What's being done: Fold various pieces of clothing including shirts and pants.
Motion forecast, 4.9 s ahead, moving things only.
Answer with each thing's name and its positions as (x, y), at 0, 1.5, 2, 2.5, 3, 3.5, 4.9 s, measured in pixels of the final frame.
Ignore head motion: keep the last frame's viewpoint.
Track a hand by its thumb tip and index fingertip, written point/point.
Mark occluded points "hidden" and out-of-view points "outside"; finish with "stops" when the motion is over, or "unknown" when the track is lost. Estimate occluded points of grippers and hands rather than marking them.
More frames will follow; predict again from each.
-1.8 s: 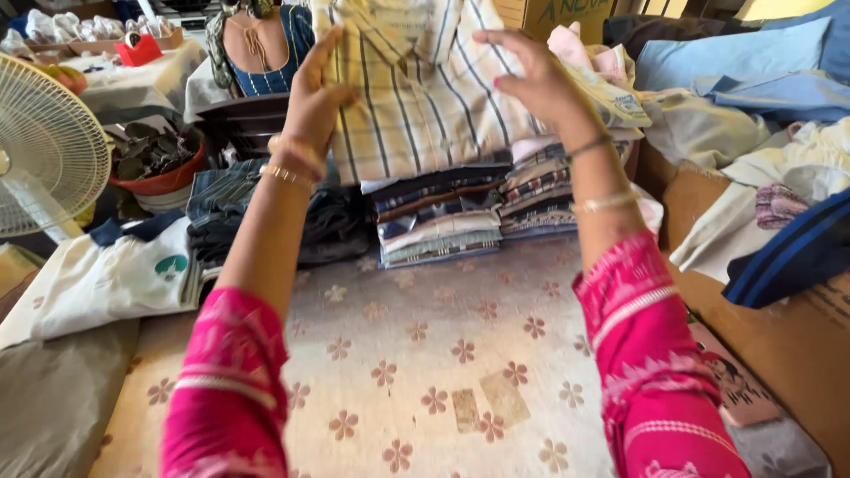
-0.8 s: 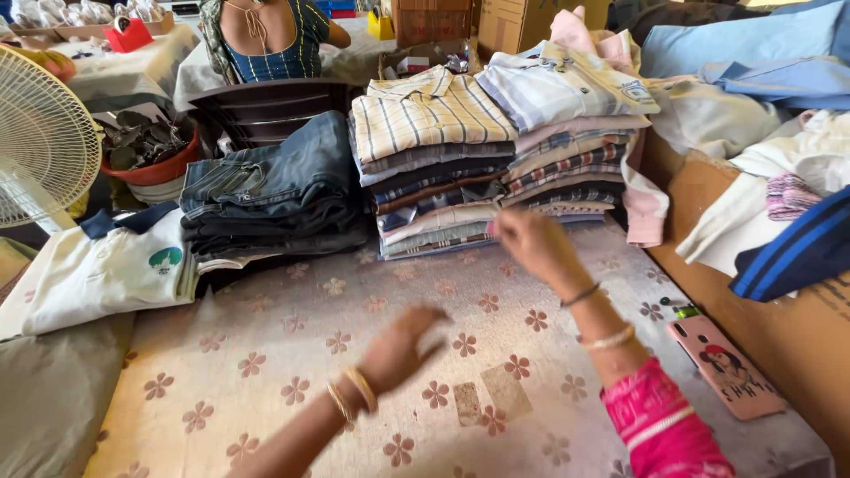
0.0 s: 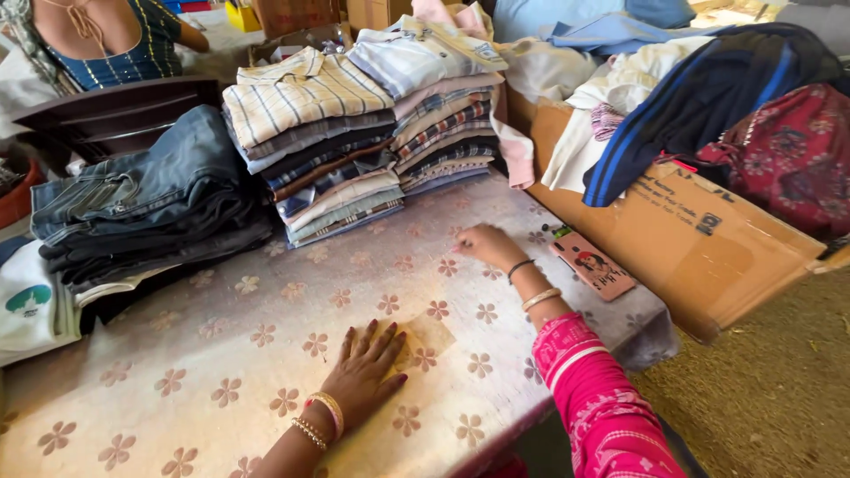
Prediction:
navy garment with blue stripes: (704, 100) hidden (687, 143) (759, 134) (726, 116) (726, 116) (745, 89)
maroon floral garment: (790, 157) (790, 157) (790, 157) (790, 157) (759, 153) (713, 149) (747, 146)
left hand: (406, 375)/(401, 331) (412, 377)/(407, 336) (400, 377)/(397, 336) (387, 379)/(392, 336) (378, 376)/(383, 338) (375, 371)/(379, 335) (381, 369)/(385, 332)

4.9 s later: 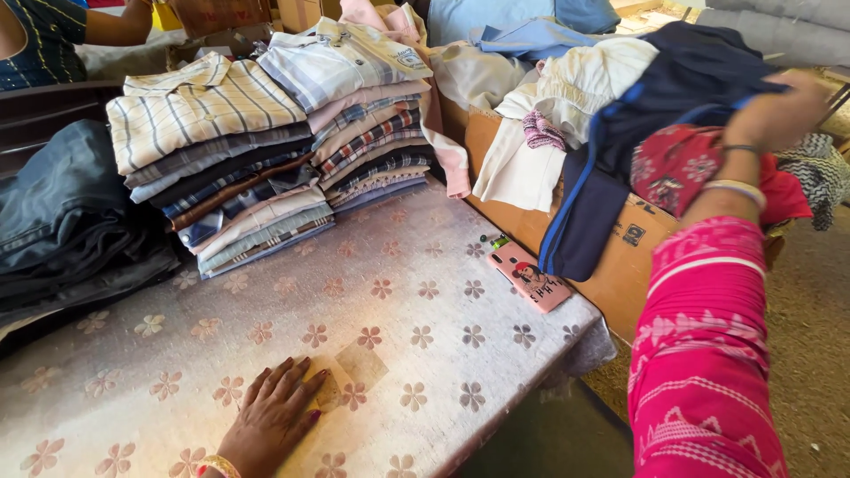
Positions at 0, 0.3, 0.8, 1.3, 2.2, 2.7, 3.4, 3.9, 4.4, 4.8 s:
navy garment with blue stripes: (657, 106) (534, 264) stops
white pants: (591, 82) (591, 82) (602, 82) (725, 62) (263, 354) (214, 375) (254, 436) (247, 438) (298, 462) (300, 471)
left hand: (318, 410)/(322, 369) (321, 410)/(325, 368) (319, 409)/(323, 367) (314, 403)/(320, 363) (358, 406)/(355, 378) (178, 434)/(175, 408) outside outside outside outside
right hand: (780, 86)/(773, 81) (728, 60)/(730, 39) (673, 56)/(689, 42) outside (395, 350)/(353, 285) (396, 346)/(392, 339) (459, 265)/(461, 257) (416, 350)/(404, 341) (443, 290)/(440, 287) (448, 348)/(434, 313)

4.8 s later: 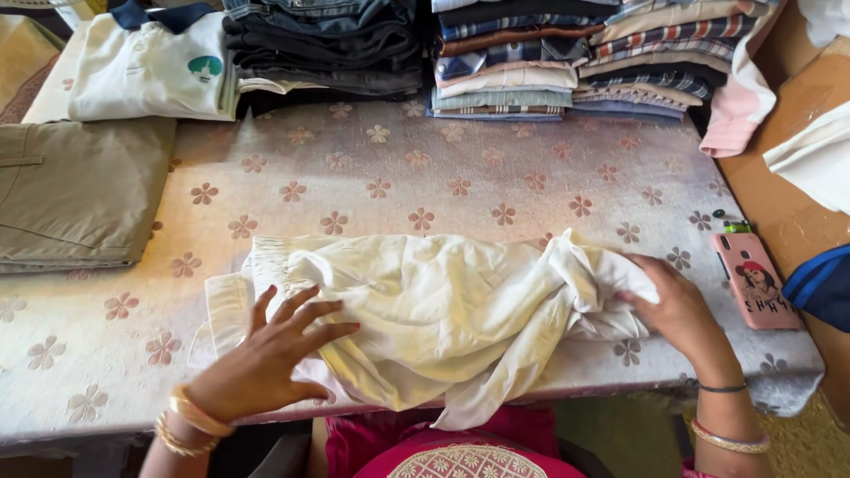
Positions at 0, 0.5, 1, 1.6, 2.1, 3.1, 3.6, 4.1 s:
white pants: (432, 316) (457, 284) (418, 255) (394, 250) (417, 235) (422, 248) (396, 241) (404, 245)
left hand: (333, 399)/(359, 323) (244, 202)/(240, 185) (257, 141)/(242, 125) (380, 341)/(399, 309) (365, 335)/(375, 301) (256, 327)/(253, 282) (134, 289)/(136, 261) (195, 233)/(174, 219)
right hand: (616, 304)/(623, 264) (791, 215)/(776, 204) (658, 197)/(683, 178) (492, 245)/(500, 236) (573, 123)/(585, 102) (570, 277)/(588, 243) (759, 179)/(752, 169) (587, 267)/(604, 229)

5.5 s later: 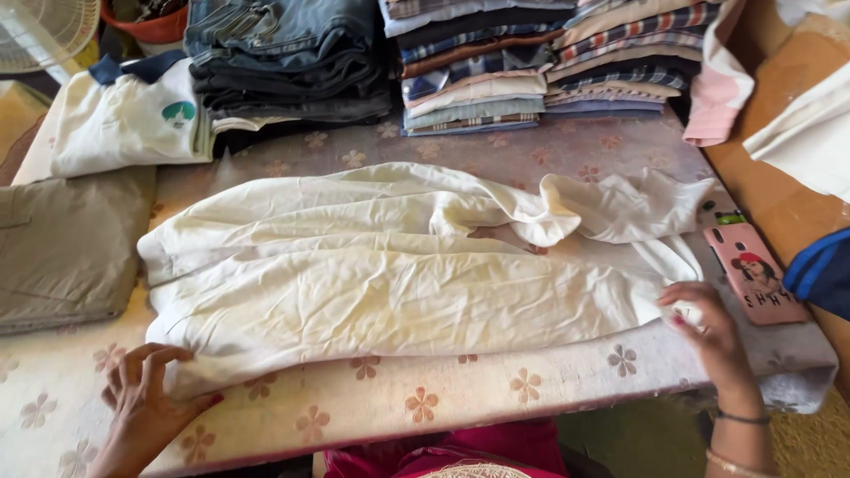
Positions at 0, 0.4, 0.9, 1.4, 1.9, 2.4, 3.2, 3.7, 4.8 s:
white pants: (398, 272) (388, 273) (382, 312) (382, 305) (382, 300) (399, 297) (405, 295) (404, 286) (376, 300)
left hand: (219, 399)/(188, 356) (171, 360)/(165, 345) (113, 347)/(123, 338) (216, 260)/(209, 246) (219, 245)/(210, 217) (230, 251)/(241, 247) (250, 246)/(246, 199) (234, 240)/(197, 202) (111, 395)/(107, 388)
right hand: (678, 313)/(674, 300) (688, 294)/(687, 296) (744, 305)/(729, 305) (536, 227)/(541, 172) (619, 153)/(613, 135) (636, 159)/(639, 139) (611, 172)/(614, 151) (622, 174)/(617, 163) (530, 344)/(514, 305)

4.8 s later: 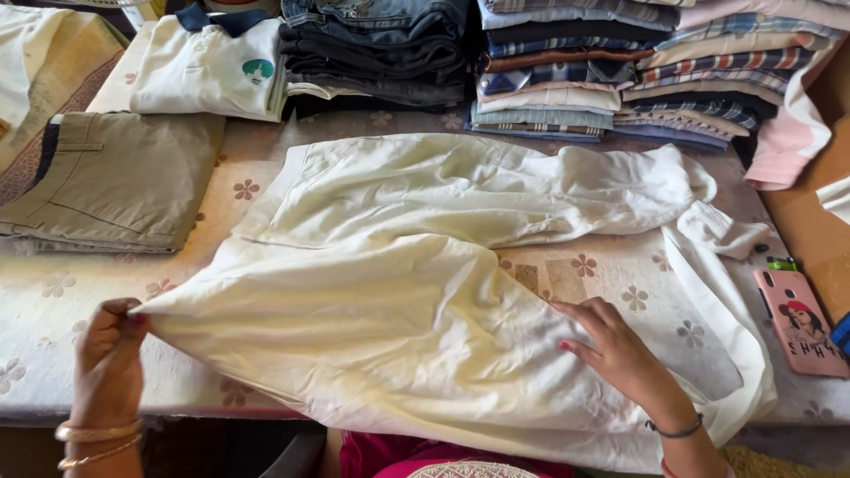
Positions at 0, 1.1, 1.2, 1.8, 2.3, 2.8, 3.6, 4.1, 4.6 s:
white pants: (418, 279) (436, 278) (433, 272) (415, 293) (409, 288) (371, 273) (400, 261) stops
left hand: (153, 317)/(151, 310) (459, 283)/(465, 270) (488, 288)/(496, 271) (392, 233)/(360, 242) (252, 215)/(247, 219) (189, 222)/(190, 223) (183, 217)/(179, 201) (184, 216)/(185, 208) unknown
right hand: (561, 352)/(550, 311) (612, 379)/(612, 362) (614, 381)/(616, 362) (613, 383)/(622, 367) (658, 359)/(674, 350) (648, 304)/(662, 281) (663, 182)/(667, 189) (697, 182)/(705, 171) (712, 264)/(707, 249)

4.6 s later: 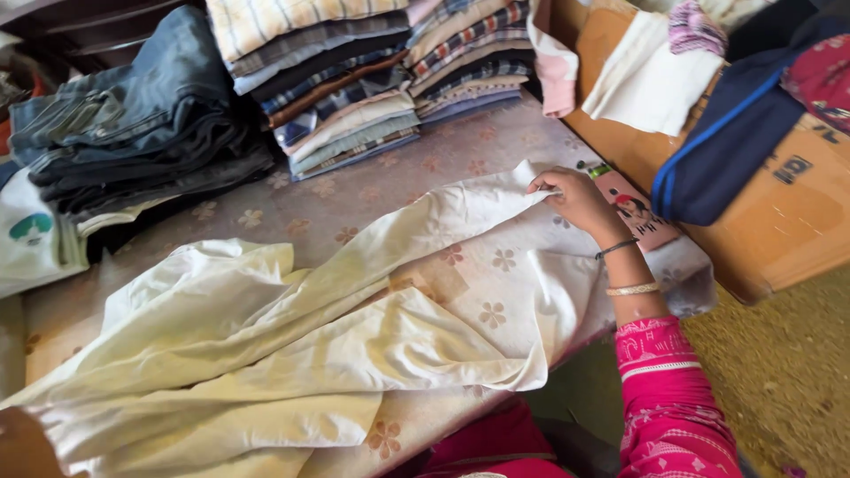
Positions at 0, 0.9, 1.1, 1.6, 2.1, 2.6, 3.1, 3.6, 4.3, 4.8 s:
white pants: (286, 339) (292, 326) (257, 341) (261, 348) (244, 350) (282, 357) (260, 383) (275, 375) (243, 354) (231, 377)
right hand: (542, 199)/(532, 189) (556, 190)/(559, 186) (538, 179)/(539, 175) (477, 153)/(471, 153) (488, 160)/(481, 161) (509, 139)/(500, 142) (573, 187)/(566, 197) (565, 231)/(558, 229) (567, 236)/(558, 235) (564, 239)/(555, 233)

